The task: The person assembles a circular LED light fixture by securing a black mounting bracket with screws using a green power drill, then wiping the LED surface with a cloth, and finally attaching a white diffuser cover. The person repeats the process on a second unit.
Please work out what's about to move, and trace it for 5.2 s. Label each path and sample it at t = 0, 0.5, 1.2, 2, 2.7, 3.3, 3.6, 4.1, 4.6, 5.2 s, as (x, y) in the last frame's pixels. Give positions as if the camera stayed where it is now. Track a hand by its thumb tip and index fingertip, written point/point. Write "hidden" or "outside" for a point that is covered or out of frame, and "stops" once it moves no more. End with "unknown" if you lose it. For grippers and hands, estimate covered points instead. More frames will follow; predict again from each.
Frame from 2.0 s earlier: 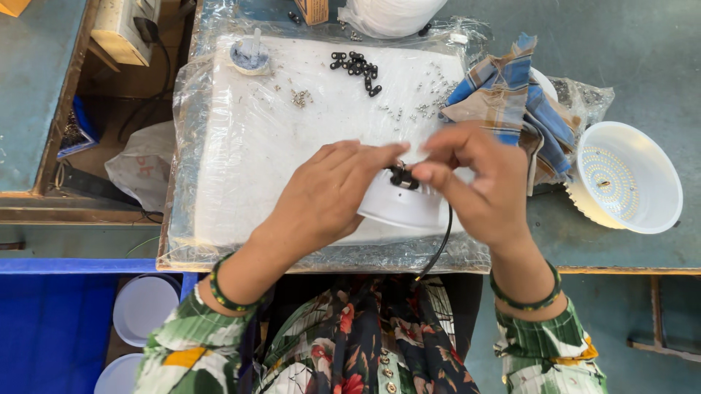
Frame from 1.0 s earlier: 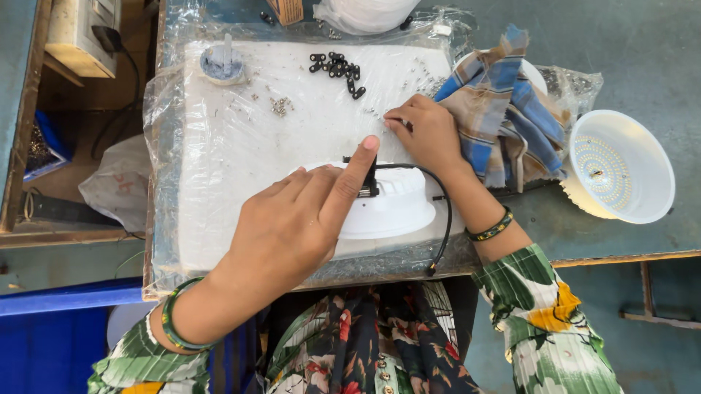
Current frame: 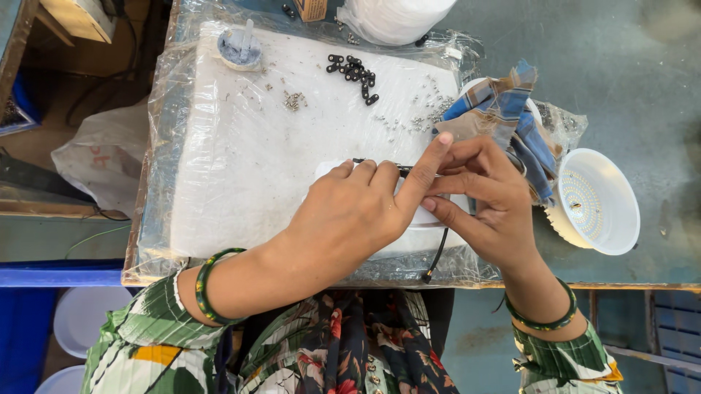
white round light fixture with diffuser cover: (392, 197) (386, 192) (381, 172) (393, 179) (388, 175) (389, 173) (389, 172) (391, 175) (374, 168) (341, 161)
green power drill: hidden hidden outside (639, 92) (623, 85) (606, 90) (604, 80) (588, 94) (614, 29) hidden
left hand: (393, 193)/(435, 132) (382, 188)/(426, 123) (341, 177)/(381, 103) (359, 175)/(404, 109) (358, 174)/(404, 104) (357, 171)/(405, 100) (358, 172)/(404, 100) (363, 173)/(405, 101) (344, 150)/(377, 78) (312, 154)/(273, 102)
right hand: (423, 205)/(426, 189) (420, 189)/(421, 149) outside (517, 123)/(548, 80) (521, 107)/(546, 71) (525, 99)/(549, 70) (510, 88)/(532, 69) (497, 87)/(527, 78) (494, 61)/(509, 39) (471, 212)/(468, 182)

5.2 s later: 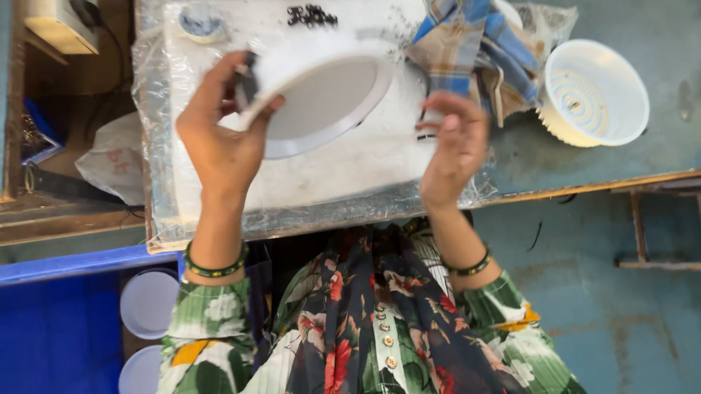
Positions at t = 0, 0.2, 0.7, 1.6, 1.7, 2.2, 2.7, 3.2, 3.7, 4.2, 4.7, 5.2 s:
white round light fixture with diffuser cover: (315, 94) (362, 72) (371, 113) (359, 132) (360, 138) (366, 136) (375, 153) (369, 163) (372, 166) (369, 164) (362, 159) (366, 155)
left hand: (286, 93)/(237, 47) (313, 103)/(275, 77) (291, 143)/(227, 97) (338, 144)/(374, 112) (339, 151)/(378, 114) (347, 159)/(383, 81) (380, 180)/(400, 103) (375, 176)/(402, 121) (373, 182)/(400, 130) (366, 177)/(387, 121) (342, 185)/(374, 113) (352, 178)/(382, 98)
right hand: (449, 116)/(446, 91) (412, 151)/(413, 113) (406, 111)/(421, 77) (379, 203)/(382, 194) (379, 200)/(383, 190) (387, 281)/(375, 269) (382, 188)/(412, 132) (413, 149)/(416, 145) (406, 151)/(411, 144) (385, 143)/(401, 143) (413, 68)/(397, 82) (388, 73)/(386, 67)

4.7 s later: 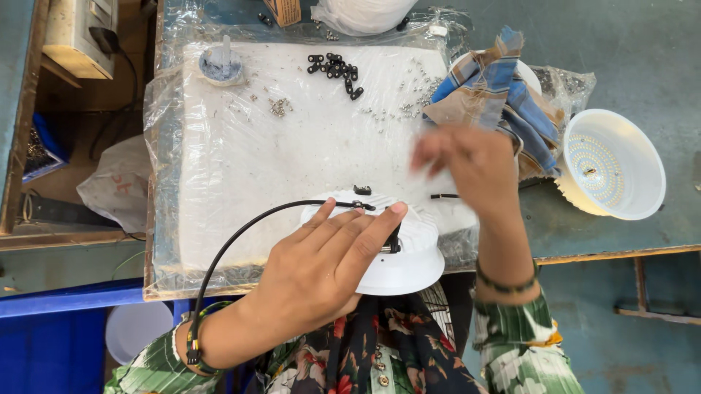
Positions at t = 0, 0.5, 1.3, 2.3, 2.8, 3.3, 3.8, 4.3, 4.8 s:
white round light fixture with diffuser cover: (375, 241) (380, 239) (380, 238) (383, 234) (387, 227) (383, 215) (393, 221) stops
green power drill: hidden hidden hidden hidden hidden outside (647, 206) (644, 200) (643, 192)
left hand: (351, 260)/(393, 201) (363, 254)/(402, 188) (378, 241)/(418, 181) (410, 234)/(440, 174) (387, 232)/(428, 168) (371, 224)/(407, 154) (386, 222)/(423, 158) (386, 222)/(422, 155) (382, 221)/(421, 152)
right hand: (431, 136)/(413, 148) (402, 124)/(400, 118) (457, 207)/(465, 204) (432, 234)/(434, 235) (525, 134)/(542, 82) outside (638, 219)/(624, 175) (612, 213)/(611, 173) (604, 202)/(603, 163)

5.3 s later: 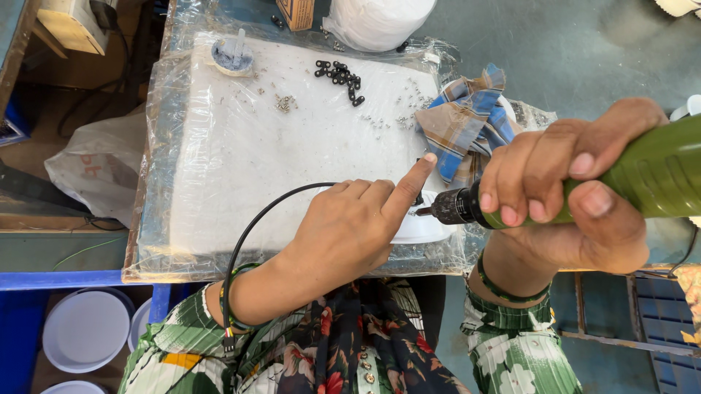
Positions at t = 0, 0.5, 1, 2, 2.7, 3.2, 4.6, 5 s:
white round light fixture with diffuser cover: (391, 216) (392, 215) (391, 215) (396, 214) (341, 271) outside outside hidden
green power drill: (613, 183) (613, 186) (607, 185) (633, 175) (546, 110) hidden hidden hidden
left hand: (378, 218)/(423, 153) (381, 215)/(426, 153) (387, 215)/(429, 154) (398, 200)/(447, 144) (322, 293)/(331, 271) outside (160, 371)/(127, 364) (123, 338)/(118, 327)
right hand: (589, 193)/(590, 163) (584, 196)/(589, 164) (570, 182)/(585, 157) (566, 157)/(597, 138) (553, 79)/(542, 84) unknown

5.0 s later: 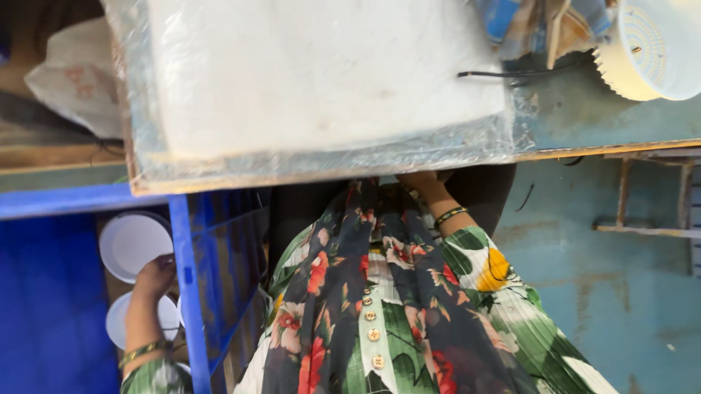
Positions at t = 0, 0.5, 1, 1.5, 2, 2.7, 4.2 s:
white round light housing with exposed LEDs: (655, 46) (655, 46) (655, 46) (655, 46) (655, 46) (655, 46) (579, 71)
left hand: (185, 249)/(177, 240) (118, 251)/(142, 236) (168, 233)/(135, 223) (176, 233)/(138, 216) (172, 238)/(130, 216) (297, 145)/(306, 131) (347, 118)/(349, 102)
right hand: (386, 157)/(389, 141) (373, 155)/(375, 137) (359, 148)/(361, 129) (344, 152)/(345, 130) (355, 163)/(359, 140) (409, 191)/(414, 178) (588, 155)/(580, 116)

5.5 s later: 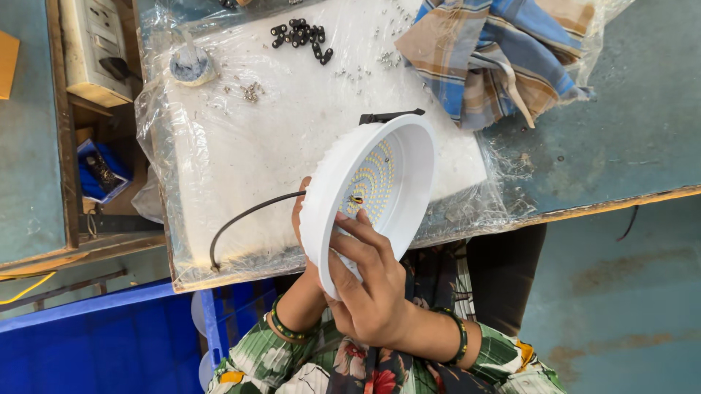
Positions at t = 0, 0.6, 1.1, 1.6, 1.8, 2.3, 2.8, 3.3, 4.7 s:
white round light housing with exposed LEDs: (368, 202) (367, 193) (358, 181) (348, 181) (347, 184) (343, 189) (349, 187) (353, 186) (363, 175)
left hand: (346, 205)/(345, 200) (355, 205)/(354, 202) (332, 185)/(331, 184) (326, 186)/(316, 178) (330, 168)/(318, 161) (344, 153)/(334, 147) (353, 151)/(351, 138) (356, 147)/(334, 105) (356, 51)/(352, 43)
right hand: (321, 277)/(320, 242) (320, 272)/(324, 242) (352, 251)/(355, 220) (371, 112)/(356, 116) (363, 105)/(353, 112) (351, 182)/(349, 141) (351, 182)/(361, 131) (349, 181)/(361, 117) (377, 172)/(368, 138)

